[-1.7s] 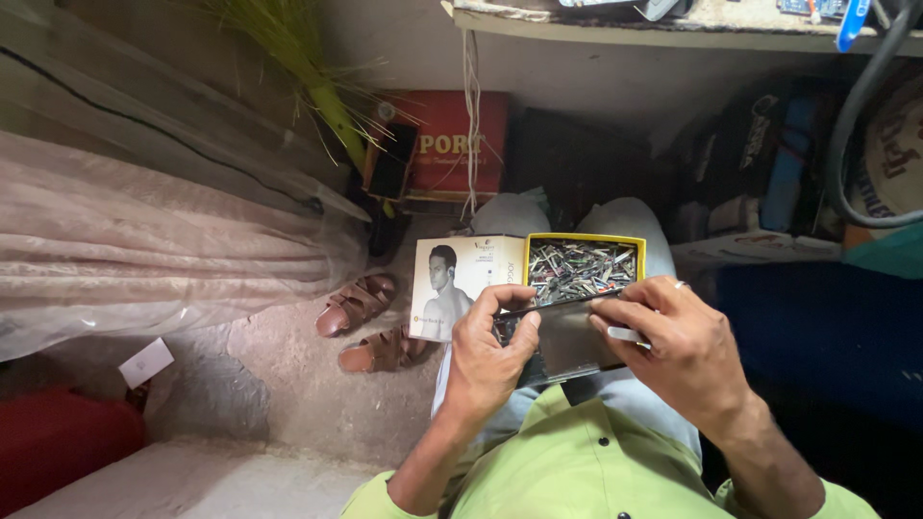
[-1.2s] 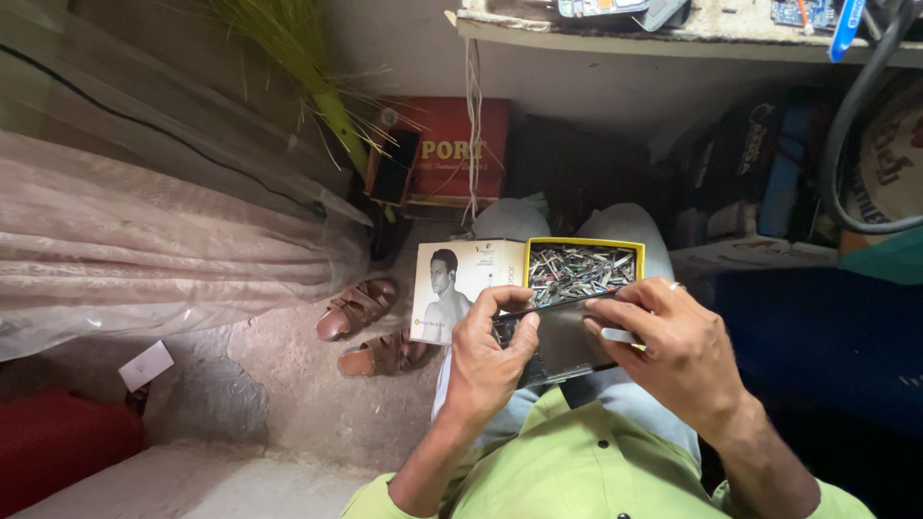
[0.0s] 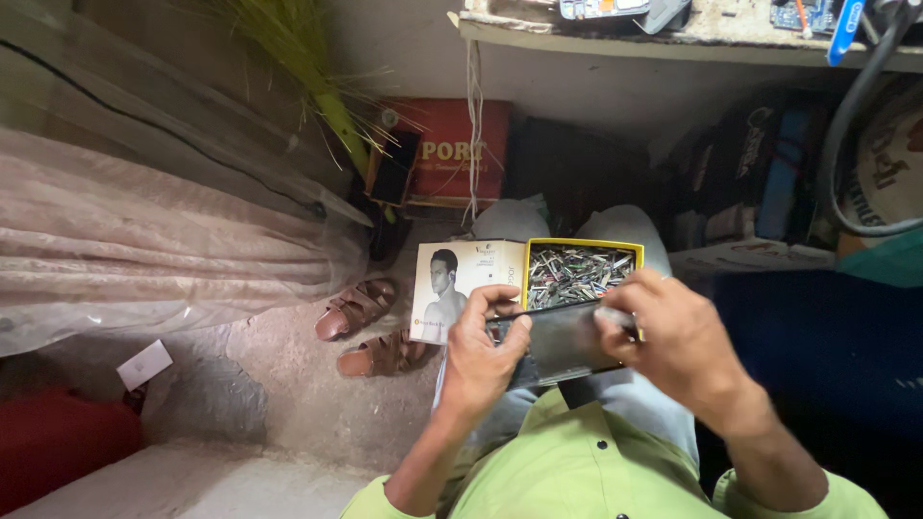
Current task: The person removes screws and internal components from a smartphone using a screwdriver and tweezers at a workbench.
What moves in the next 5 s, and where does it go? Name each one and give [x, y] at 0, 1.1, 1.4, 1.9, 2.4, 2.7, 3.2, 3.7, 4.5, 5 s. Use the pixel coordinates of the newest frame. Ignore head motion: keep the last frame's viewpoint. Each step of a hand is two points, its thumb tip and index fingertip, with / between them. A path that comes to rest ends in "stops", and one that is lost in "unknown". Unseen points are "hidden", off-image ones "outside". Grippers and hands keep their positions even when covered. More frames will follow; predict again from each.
black smartphone housing frame: [564, 343] [555, 321] [561, 323] [562, 323] [565, 331] [564, 332] [565, 335] [570, 332] [577, 333] [566, 350]
metal tweezers: [614, 317] [681, 305] [687, 308] [761, 290] [619, 328] [611, 327] [614, 336] [622, 356] [639, 378] [664, 343]
left hand: [526, 320]/[514, 293] [515, 307]/[501, 278] [521, 308]/[511, 279] [522, 309]/[519, 289] [532, 314]/[528, 296] [531, 318]/[528, 301] [532, 322]/[529, 305] [535, 325]/[524, 312] [546, 342]/[524, 327] [529, 322]/[517, 318]
right hand: [602, 320]/[612, 303] [638, 316]/[625, 308] [645, 321]/[631, 313] [831, 269]/[746, 280] [594, 338]/[596, 312] [586, 335]/[589, 312] [589, 344]/[593, 322] [596, 361]/[597, 336] [612, 388]/[614, 359] [642, 337]/[638, 325]

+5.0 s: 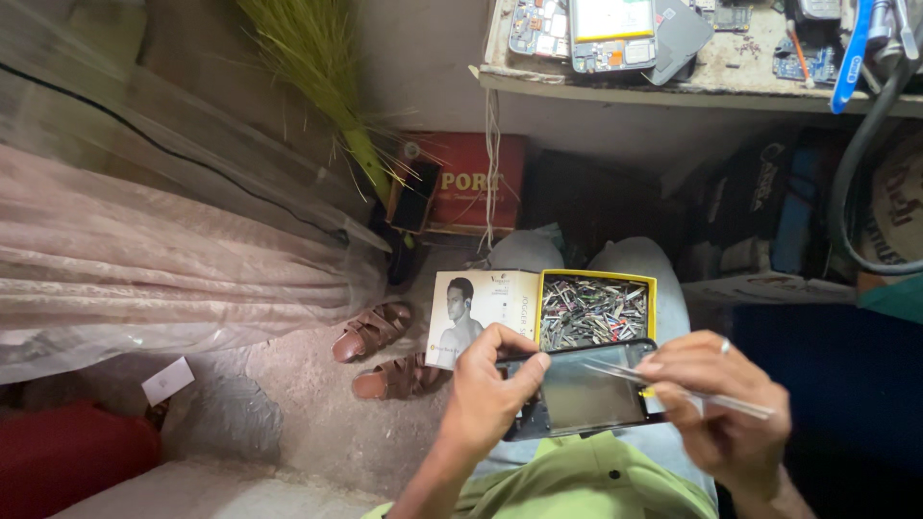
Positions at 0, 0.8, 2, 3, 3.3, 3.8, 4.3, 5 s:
black smartphone housing frame: [580, 389] [573, 355] [528, 346] [526, 345] [528, 342] [548, 356] [555, 371] [560, 369]
metal tweezers: [678, 389] [677, 321] hidden [797, 51] stops
opened smartphone with yellow-edged battery: [613, 22] [613, 22] [613, 22] outside [692, 13] [598, 315] [564, 350] [575, 345]
left hand: [544, 359]/[531, 355] [516, 328]/[508, 296] [494, 325]/[481, 299] [490, 326]/[480, 299] [487, 327]/[478, 296] [501, 346]/[492, 307] [520, 349]/[500, 310] [515, 357]/[506, 304]
right hand: [656, 382]/[651, 369] [639, 338]/[622, 332] [739, 22]/[755, 10] outside outside/[726, 16] [622, 332]/[601, 308] [578, 385]/[565, 348] [596, 371]/[583, 334]

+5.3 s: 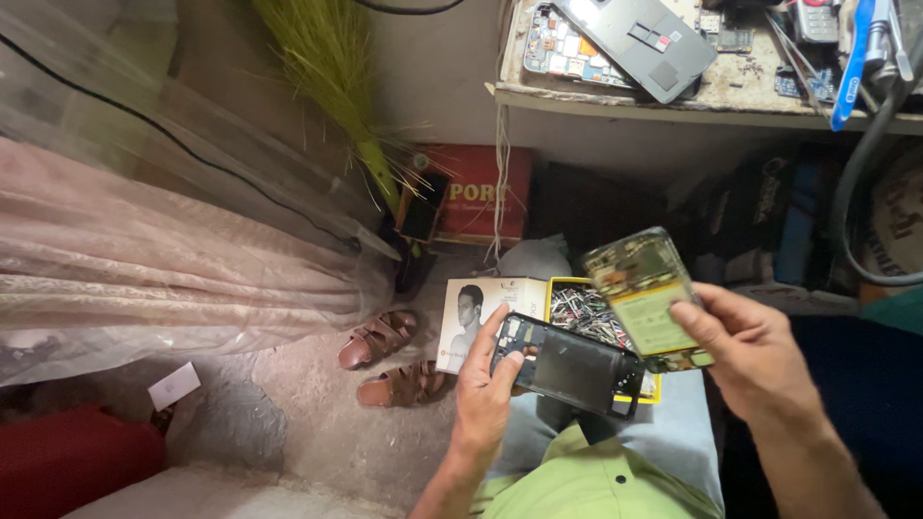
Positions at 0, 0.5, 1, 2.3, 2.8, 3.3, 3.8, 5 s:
black smartphone housing frame: [565, 365] [557, 364] [562, 346] [571, 387] [582, 409] [582, 439] [587, 409] [571, 377]
opened smartphone with yellow-edged battery: [648, 301] [646, 327] [641, 331] [639, 387] stops
left hand: [520, 356]/[507, 306] [504, 352]/[491, 306] [500, 337]/[490, 290] [521, 365]/[521, 305] [517, 368]/[528, 310] [531, 374]/[557, 323] [562, 351]/[577, 322] [555, 346]/[561, 325]
right hand: [687, 313]/[663, 291] [668, 315]/[640, 306] [647, 336]/[641, 302] [587, 382]/[588, 364] [668, 363]/[657, 362] [675, 396]/[654, 397] [611, 352]/[606, 356] [606, 340]/[606, 317]

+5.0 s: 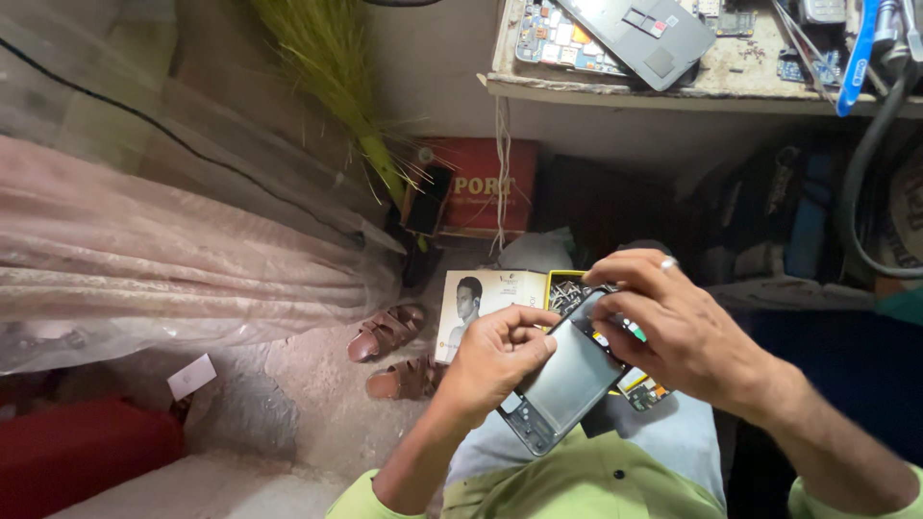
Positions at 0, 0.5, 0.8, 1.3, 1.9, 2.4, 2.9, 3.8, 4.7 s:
black smartphone housing frame: [567, 373] [567, 381] [564, 382] [563, 385] [564, 386] [562, 386] [563, 385] [567, 386] [575, 396]
left hand: [552, 342]/[559, 322] [555, 347]/[564, 330] [553, 349]/[562, 333] [553, 352]/[559, 332] [554, 354]/[561, 337] [554, 356]/[561, 341] [554, 354]/[559, 342] [549, 354]/[558, 341] [550, 355]/[554, 350]
right hand: [602, 336]/[601, 313] [574, 346]/[559, 319] [570, 350]/[557, 325] [570, 350]/[564, 329] [574, 353]/[572, 328] [575, 353]/[572, 330] [570, 351]/[569, 329] [588, 326]/[575, 300] [612, 325]/[593, 322]

